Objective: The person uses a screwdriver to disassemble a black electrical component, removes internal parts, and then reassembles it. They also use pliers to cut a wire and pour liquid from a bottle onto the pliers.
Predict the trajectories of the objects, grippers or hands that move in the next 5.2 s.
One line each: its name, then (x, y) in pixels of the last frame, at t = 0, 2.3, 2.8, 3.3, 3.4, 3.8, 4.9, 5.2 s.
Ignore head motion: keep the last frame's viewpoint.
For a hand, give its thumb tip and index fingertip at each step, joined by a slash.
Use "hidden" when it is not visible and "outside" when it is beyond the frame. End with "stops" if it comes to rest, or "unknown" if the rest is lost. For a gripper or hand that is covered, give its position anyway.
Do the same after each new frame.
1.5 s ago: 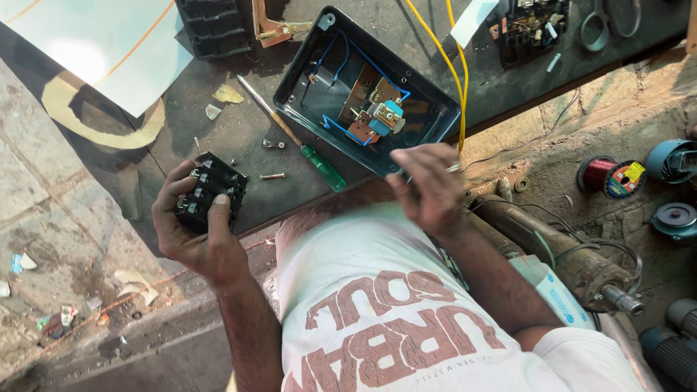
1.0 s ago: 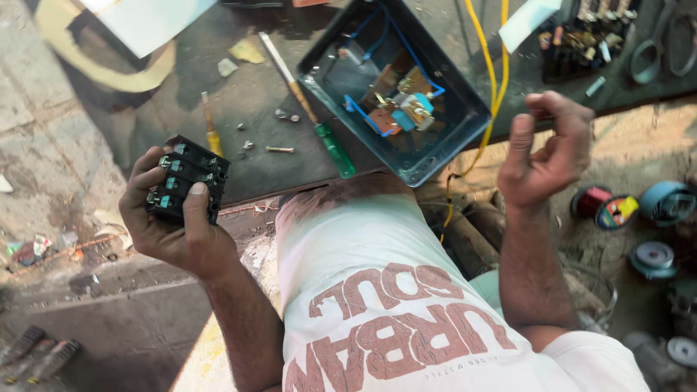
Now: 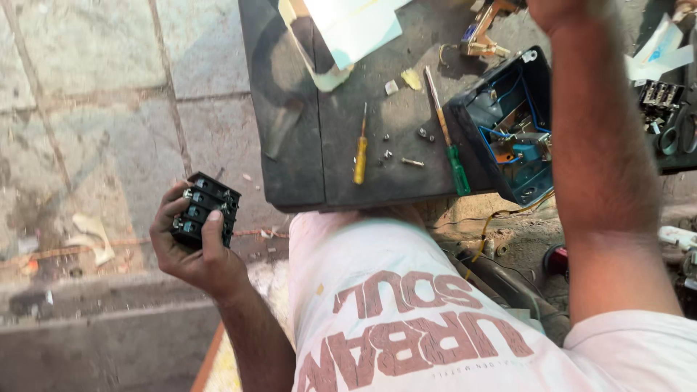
black contact block with metal terminals: (205, 211) (189, 195) (184, 198) (196, 194) (199, 192) (211, 188) (215, 194) (215, 194)
left hand: (215, 214)/(183, 202) (199, 189)/(163, 169) (192, 183)/(154, 165) (205, 198)/(174, 183) (209, 198)/(178, 182) (217, 196)/(191, 180) (224, 198)/(196, 183) (225, 199)/(196, 184)

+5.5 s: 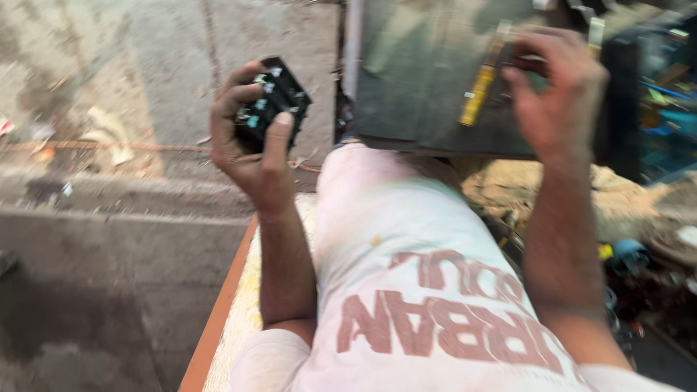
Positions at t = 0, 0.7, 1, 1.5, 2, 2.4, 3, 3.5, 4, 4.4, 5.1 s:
black contact block with metal terminals: (272, 106) (261, 105) (302, 88) (337, 109) (440, 153) (458, 176) (456, 195) (467, 210) (495, 221) (507, 228) (473, 178)
left hand: (281, 117)/(258, 96) (271, 117)/(243, 91) (306, 105)/(285, 74) (336, 125)/(312, 78) (423, 180)/(430, 118) (448, 199)/(457, 141) (443, 212)/(457, 155) (457, 231)/(468, 167) (500, 244)/(507, 186) (502, 242)/(521, 194) (480, 158)/(466, 145)
right hand: (512, 75)/(519, 50) (591, 99)/(584, 89) (614, 136)/(613, 120) (650, 162)/(665, 147) (587, 155)/(594, 144) (499, 203)/(509, 153) (476, 220)/(482, 176) (487, 235)/(488, 193) (501, 236)/(499, 194) (530, 238)/(516, 197) (530, 192)/(552, 144)

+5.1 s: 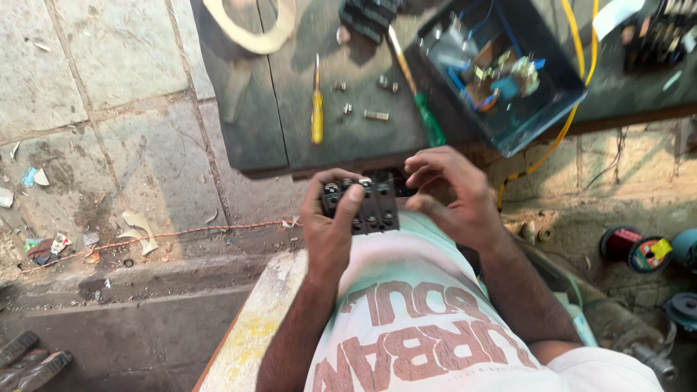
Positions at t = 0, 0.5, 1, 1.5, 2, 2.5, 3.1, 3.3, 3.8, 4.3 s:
black contact block with metal terminals: (363, 203) (328, 149) (305, 149) (301, 157) (301, 165) (302, 153) (328, 129) (334, 122) (350, 123) (360, 117)
black ribbed plastic housing: (370, 15) (370, 15) outside outside outside outside stops
left hand: (358, 186)/(353, 178) (321, 132)/(314, 127) (292, 135)/(288, 132) (287, 144)/(283, 141) (286, 154)/(282, 150) (292, 137)/(280, 131) (316, 119)/(306, 109) (323, 113)/(311, 102) (336, 112)/(327, 96) (343, 99)/(340, 86)
right hand: (404, 204)/(412, 162) (374, 35)/outside outside outside outside outside (586, 20)/outside (575, 35)/(581, 18) (554, 52)/(554, 33) (574, 80)/(586, 57)

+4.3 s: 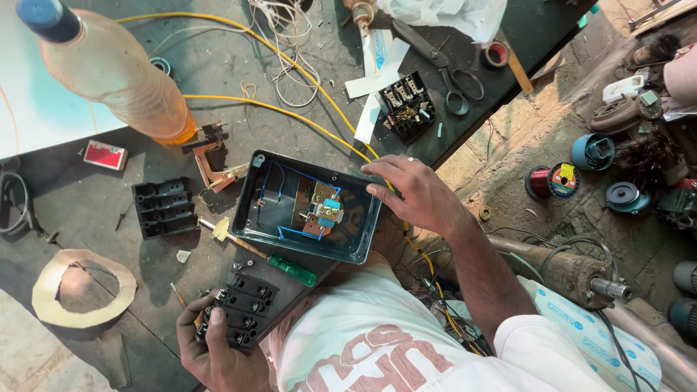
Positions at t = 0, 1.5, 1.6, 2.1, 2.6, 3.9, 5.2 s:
black contact block with metal terminals: (240, 310) (136, 382) (134, 383) (127, 386) (126, 389) (122, 363) (121, 373)
green-handled screwdriver: (261, 255) (261, 255) (261, 255) (261, 255) (261, 255) (261, 255) (320, 220)
small metal terminal with screw: (242, 265) (242, 265) (242, 265) (242, 265) (271, 235) (275, 288) (280, 281)
left hand: (216, 311)/(210, 300) (158, 350)/(159, 323) (160, 348)/(160, 323) (170, 342)/(160, 322) (173, 342)/(162, 323) (224, 296)/(172, 298) (284, 288)/(278, 275)
right hand: (369, 191)/(367, 170) (315, 276)/(312, 272) (316, 272)/(312, 266) (294, 236)/(281, 219) (287, 231)/(270, 215) (292, 274)/(296, 273) (340, 246)/(343, 230)

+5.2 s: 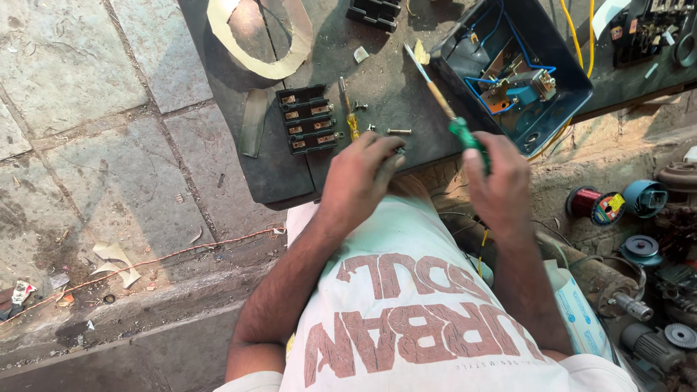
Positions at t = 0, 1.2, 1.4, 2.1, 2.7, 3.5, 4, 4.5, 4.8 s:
green-handled screwdriver: (451, 115) (439, 172) (397, 175) (393, 179) (421, 185) (492, 156) (495, 145) stops
small metal terminal with screw: (399, 150) (403, 118) (403, 118) (403, 118) (403, 118) hidden hidden hidden hidden
left hand: (399, 159)/(400, 143) (284, 197)/(309, 182) (377, 193)/(369, 181) (385, 196)/(373, 178) (378, 192)/(377, 178) (431, 155)/(427, 128) (388, 123)/(390, 118) stops
right hand: (470, 147)/(473, 135) (441, 191)/(442, 168) (439, 192)/(442, 165) (432, 198)/(428, 170) (467, 181)/(448, 181) (641, 166)/(588, 164) (638, 163)/(574, 163) (627, 159)/(562, 162) (626, 159)/(564, 162)

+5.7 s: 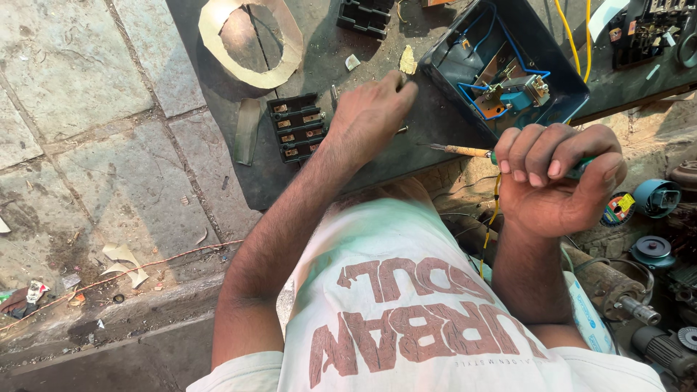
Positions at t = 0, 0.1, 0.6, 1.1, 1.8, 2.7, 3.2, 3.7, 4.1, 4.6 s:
green-handled screwdriver: (490, 155) (490, 154) (493, 148) (488, 114) (485, 120) (491, 133) (496, 122) (474, 99) (469, 87) (503, 121)
left hand: (386, 108)/(398, 96) (386, 101)/(397, 88) (387, 112)/(396, 102) (386, 108)/(390, 107) (386, 109)/(393, 106) (390, 111)/(392, 111) (391, 111)/(389, 103) (385, 114)/(393, 107) (384, 116)/(390, 105) (384, 118)/(387, 113)
right hand: (619, 166)/(558, 169) (623, 164)/(557, 172) (625, 162)/(558, 166) (596, 115)/(554, 116) (575, 128)/(548, 129) (577, 152)/(543, 153) (572, 135)/(539, 147) (552, 119)/(529, 136) (519, 112)/(514, 122) (601, 145)/(568, 159)

